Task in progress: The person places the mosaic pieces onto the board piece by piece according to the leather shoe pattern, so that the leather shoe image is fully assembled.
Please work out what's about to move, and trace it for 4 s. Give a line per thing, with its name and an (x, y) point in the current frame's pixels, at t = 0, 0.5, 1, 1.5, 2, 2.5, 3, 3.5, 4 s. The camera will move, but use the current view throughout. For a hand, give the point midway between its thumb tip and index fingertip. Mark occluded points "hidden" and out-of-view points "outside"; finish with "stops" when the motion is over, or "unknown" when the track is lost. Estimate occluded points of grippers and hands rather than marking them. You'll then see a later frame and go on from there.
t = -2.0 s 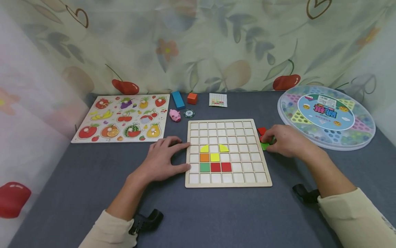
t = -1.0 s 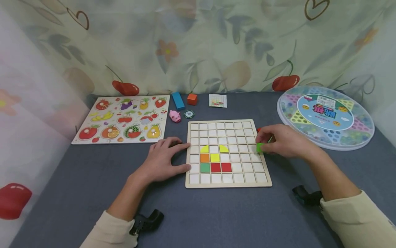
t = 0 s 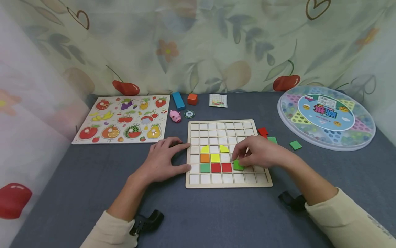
green square tile: (272, 140) (272, 140) (272, 140) (272, 140) (272, 140) (273, 142) (264, 143) (253, 158) (248, 165)
right hand: (236, 161) (233, 164) (239, 159) (255, 148) (267, 140) (269, 142) (259, 141) (248, 155) (243, 162)

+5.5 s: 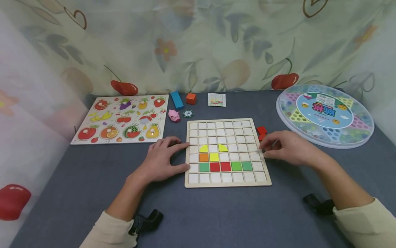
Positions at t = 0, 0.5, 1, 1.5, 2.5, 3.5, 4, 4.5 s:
green square tile: (294, 143) (294, 143) (294, 143) (285, 142) (239, 153) (223, 158) stops
right hand: (259, 152) (285, 143) (290, 143) (280, 141) (237, 150) (221, 154) (233, 145) (256, 133)

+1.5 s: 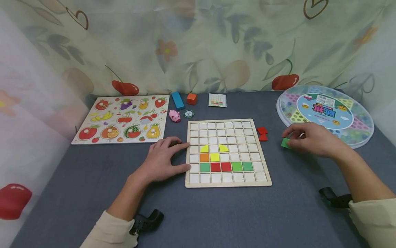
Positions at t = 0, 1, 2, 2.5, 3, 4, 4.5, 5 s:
green square tile: (286, 143) (239, 153) (224, 158) stops
red square tile: (262, 130) (262, 130) (262, 130) (262, 130) (262, 130) (262, 130) (251, 139) (237, 155)
right hand: (281, 141) (238, 150) (221, 154) (233, 146) (256, 134) (259, 129) (247, 137) (233, 150)

